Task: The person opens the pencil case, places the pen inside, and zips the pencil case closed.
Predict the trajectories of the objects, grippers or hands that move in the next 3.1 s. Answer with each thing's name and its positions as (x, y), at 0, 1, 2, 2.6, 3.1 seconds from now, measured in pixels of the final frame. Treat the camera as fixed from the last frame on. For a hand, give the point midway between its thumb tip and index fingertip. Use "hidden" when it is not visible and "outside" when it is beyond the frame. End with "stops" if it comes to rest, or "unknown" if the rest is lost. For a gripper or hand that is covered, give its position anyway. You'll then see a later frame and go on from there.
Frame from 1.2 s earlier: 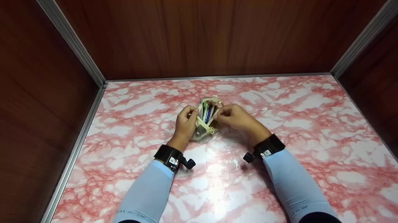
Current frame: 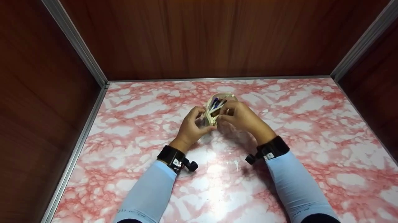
right hand: (224, 116) (212, 121) (224, 101) (237, 84) (237, 79)

